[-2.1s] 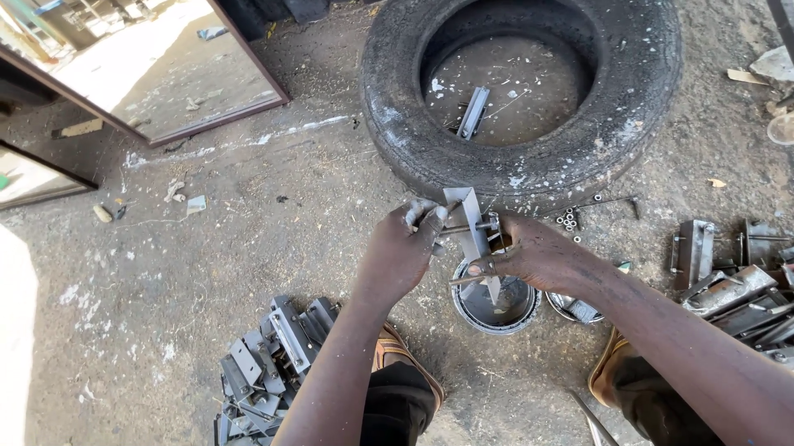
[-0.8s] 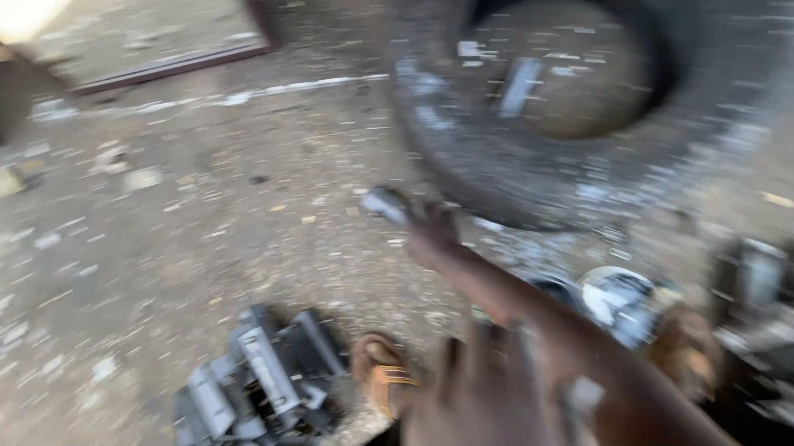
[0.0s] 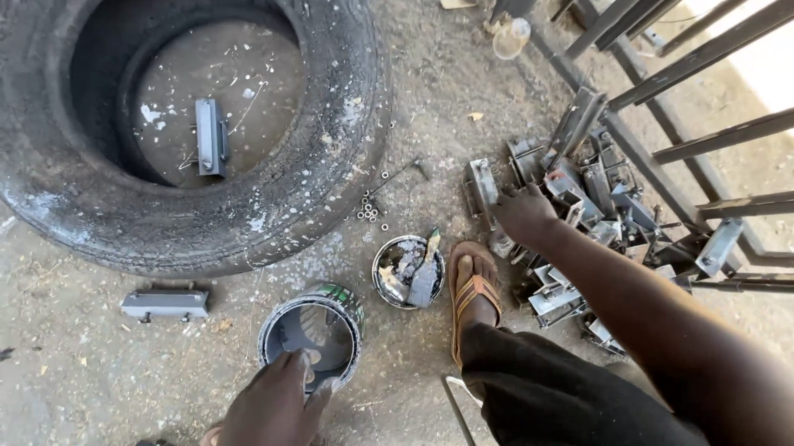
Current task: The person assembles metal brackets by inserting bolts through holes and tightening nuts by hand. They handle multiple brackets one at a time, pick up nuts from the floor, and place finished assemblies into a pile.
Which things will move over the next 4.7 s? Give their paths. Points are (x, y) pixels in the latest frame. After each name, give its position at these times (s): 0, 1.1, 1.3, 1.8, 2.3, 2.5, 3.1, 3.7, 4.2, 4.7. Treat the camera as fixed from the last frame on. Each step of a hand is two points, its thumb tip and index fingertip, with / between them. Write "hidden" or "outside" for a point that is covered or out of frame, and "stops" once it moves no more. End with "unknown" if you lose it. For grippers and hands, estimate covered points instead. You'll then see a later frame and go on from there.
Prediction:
bare steel angle bracket with bolts: hidden (72, 360) (167, 335) (141, 371) (137, 380) (122, 387) (115, 398) (69, 420) (44, 425) (124, 367)
small hex nut: hidden hidden hidden (134, 307) (120, 339) (126, 343) (133, 340) (83, 395) (90, 396) outside
small hex nut: hidden hidden hidden (241, 377) (230, 401) (219, 419) (212, 426) outside outside (225, 430)
small hex nut: hidden hidden hidden (92, 281) (107, 293) (97, 298) (92, 303) (48, 343) (48, 348) (104, 318)
left hand: (328, 392)/(309, 368) outside/(114, 318) (150, 325)/(181, 302) (72, 353)/(188, 338) (71, 351)/(144, 333) (63, 354)/(136, 348) (47, 364)/(120, 358) outside/(87, 363) outside/(65, 360) (6, 410)/(78, 341)
right hand: (511, 226)/(494, 217) (134, 401)/(159, 375) (149, 400)/(177, 302) (157, 329)/(182, 311) (105, 333)/(147, 335) (133, 360)/(154, 333) (145, 382)/(138, 321) (92, 386)/(115, 389) (88, 390)/(112, 389) outside

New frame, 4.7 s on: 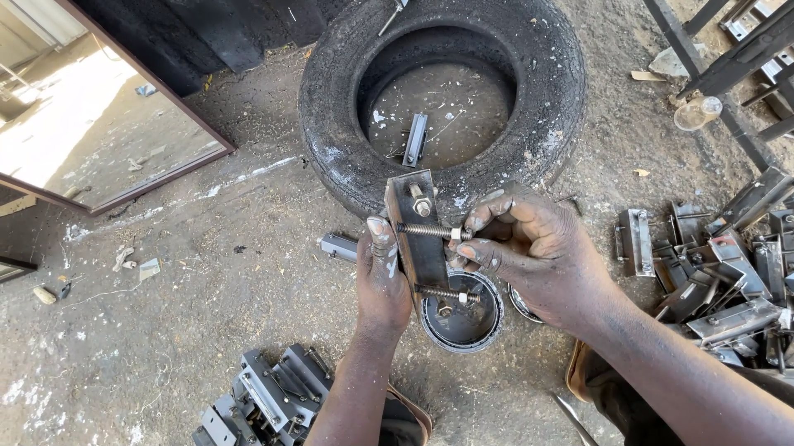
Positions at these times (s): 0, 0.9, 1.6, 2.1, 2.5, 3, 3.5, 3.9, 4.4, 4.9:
bare steel angle bracket with bolts: (419, 238) (408, 234) (416, 241) (459, 214) (437, 192) (380, 199) (389, 184) (439, 201) (437, 202) (423, 201)
flat metal bar with bolts: hidden (558, 198) (558, 198) (598, 190) (510, 233) (555, 198) (557, 175) hidden hidden hidden
small hex nut: (455, 234) (462, 236) (450, 240) hidden hidden hidden hidden (494, 202) (490, 206) (481, 196)
small hex nut: (463, 297) (453, 282) (453, 270) hidden hidden hidden hidden (470, 254) stops
small hex nut: (422, 206) (427, 215) (426, 226) hidden hidden hidden hidden (470, 182) (463, 184) (443, 177)
left hand: (379, 231)/(390, 219) (386, 238)/(397, 209) (410, 232)/(400, 224) (461, 239)/(431, 203) (429, 230)/(415, 185) (379, 234)/(355, 176) (384, 198)/(385, 161) (432, 204)/(441, 189) (422, 201)/(441, 188) (411, 203)/(425, 191)
right hand: (461, 250)/(473, 234) (477, 249)/(474, 228) (569, 214)/(559, 203) (611, 200)/(610, 209) (554, 241)/(535, 268) (572, 221)/(553, 257) (583, 223)/(554, 208) (507, 190)/(497, 209) (502, 203)/(491, 209) (495, 208)/(483, 190)

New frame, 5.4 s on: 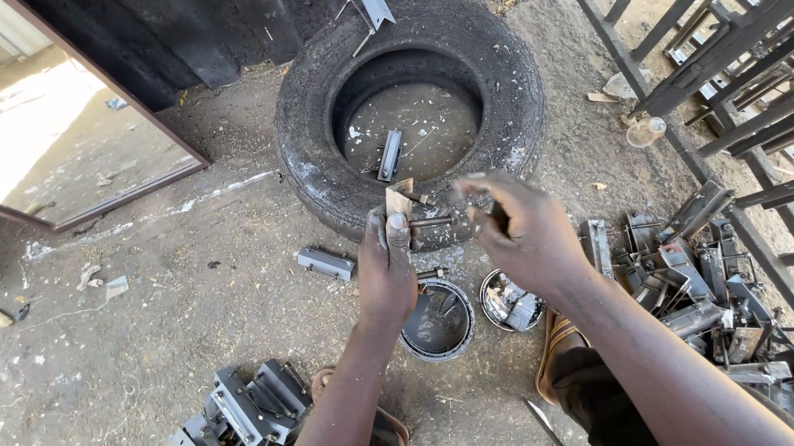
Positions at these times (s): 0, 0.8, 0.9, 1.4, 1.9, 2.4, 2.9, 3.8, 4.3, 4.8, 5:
bare steel angle bracket with bolts: (402, 221) (398, 221) (399, 225) (400, 228) (395, 225) (397, 226) (395, 228) (391, 227) (381, 232) (373, 237) (379, 234)
small hex nut: (454, 219) (452, 213) (447, 211) (433, 210) (436, 206) (447, 205) (442, 206) hidden hidden hidden hidden
small hex nut: (440, 273) (443, 268) (443, 266) (446, 266) (441, 265) (443, 266) (442, 266) (438, 259) (418, 258) (410, 253) (418, 247)
small hex nut: (423, 198) (419, 195) (413, 193) (410, 189) (405, 188) (410, 186) (407, 185) (397, 180) (372, 179) hidden hidden
left hand: (389, 221)/(402, 209) (385, 219)/(401, 207) (382, 218)/(401, 207) (372, 214)/(400, 200) (367, 215)/(393, 208) (371, 213)/(396, 204) (370, 206)/(398, 197) (363, 208)/(392, 199) (348, 207)/(369, 209) (343, 207)/(356, 220) (349, 205)/(365, 217)
right hand: (477, 211)/(458, 188) (453, 203)/(449, 221) (450, 206)/(447, 217) (439, 201)/(433, 200) (441, 198)/(440, 211) (438, 211)/(438, 212) (440, 212)/(443, 210) (450, 190)/(451, 201) (421, 257)/(421, 262) (447, 251)/(416, 239) (458, 250)/(423, 243)

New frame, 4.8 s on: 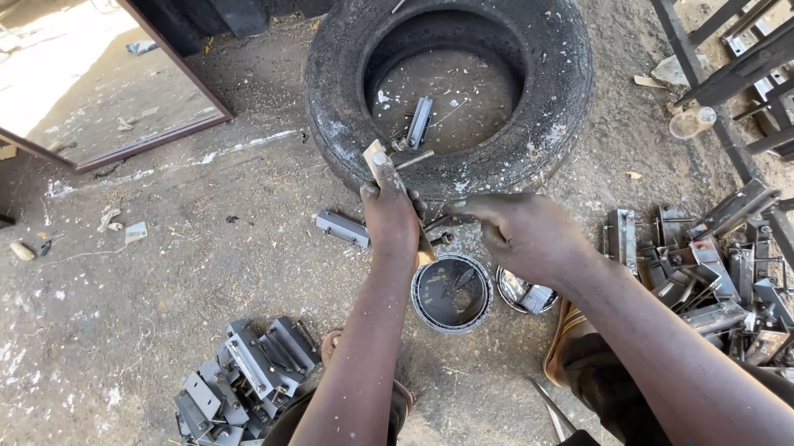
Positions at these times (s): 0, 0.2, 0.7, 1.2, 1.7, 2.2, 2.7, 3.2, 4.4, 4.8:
bare steel angle bracket with bolts: (404, 202) (411, 199) (440, 193) (437, 191) (439, 191) (433, 189) (436, 192) (437, 191) (411, 206) (414, 210)
small hex nut: (448, 218) (457, 213) (497, 207) (495, 212) (495, 212) (492, 207) (493, 212) (497, 208) (468, 186) (467, 181)
left hand: (378, 167)/(388, 182) (385, 166)/(398, 180) (411, 160)/(427, 172) (401, 164)/(430, 176) (405, 175)/(438, 173) (404, 168)/(435, 171) (403, 159)/(434, 169) (406, 165)/(436, 171) (377, 189)/(405, 190) (388, 191)/(414, 189)
right hand: (487, 220)/(455, 204) (499, 219)/(462, 209) (499, 188)/(496, 200) (488, 206)/(470, 194) (485, 199)/(470, 210) (483, 205)/(463, 206) (487, 212)/(466, 208) (485, 205)/(466, 209) (448, 219)/(458, 220) (453, 219)/(471, 176)

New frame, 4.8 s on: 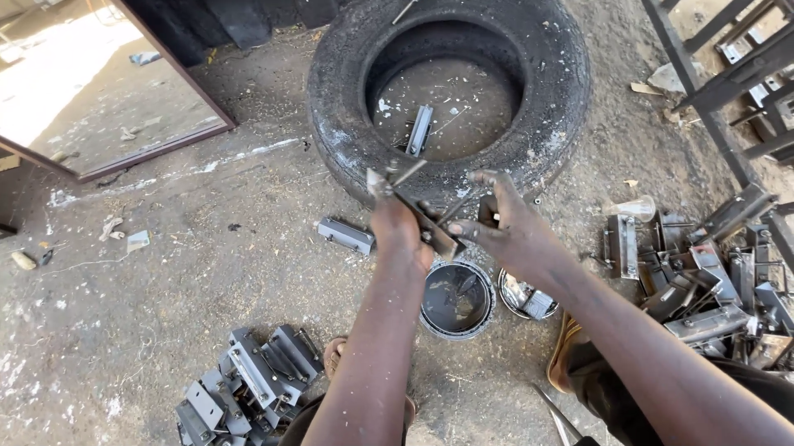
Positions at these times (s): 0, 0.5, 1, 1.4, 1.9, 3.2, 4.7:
bare steel angle bracket with bolts: (421, 218) (413, 218) (410, 221) (415, 219) (424, 224) (459, 208) (482, 196)
left hand: (395, 198)/(421, 197) (378, 191)/(403, 197) (377, 192)/(404, 200) (376, 191)/(406, 201) (379, 191)/(412, 205) (458, 186)/(456, 197) (493, 194)/(460, 188)
right hand: (462, 226)/(479, 184) (461, 233)/(471, 199) (473, 220)/(481, 193) (462, 219)/(472, 203) (459, 231)/(453, 219) (513, 174)/(503, 178) (547, 183)/(513, 178)

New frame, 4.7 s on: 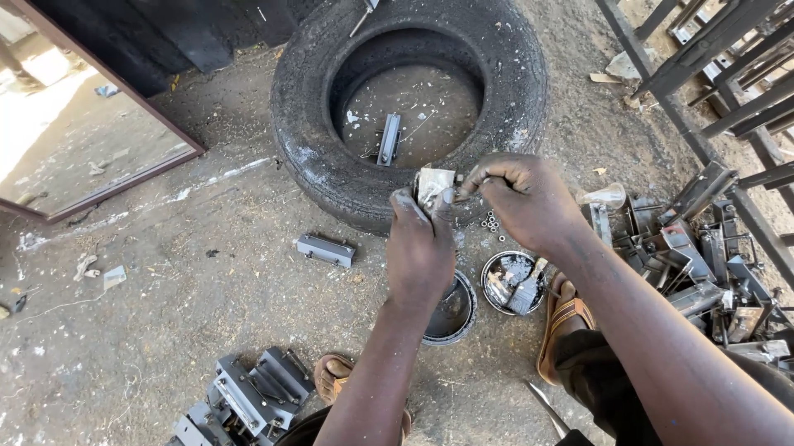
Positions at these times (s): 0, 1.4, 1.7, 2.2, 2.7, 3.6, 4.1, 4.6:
bare steel angle bracket with bolts: (437, 204) (444, 199) (440, 197) (433, 194) (423, 196) (426, 222) (436, 204) (397, 238)
left hand: (444, 202)/(415, 198) (453, 196)/(426, 192) (450, 197)/(427, 195) (442, 191)/(420, 191) (430, 197)/(419, 198) (407, 189)/(424, 198) (441, 202)/(426, 200) (375, 204)/(395, 214)
right hand: (493, 187)/(459, 185) (475, 189)/(469, 178) (471, 191)/(473, 191) (466, 175)/(460, 170) (457, 188)/(453, 179) (492, 144)/(481, 156) (459, 203)/(449, 217) (493, 239)/(492, 241)

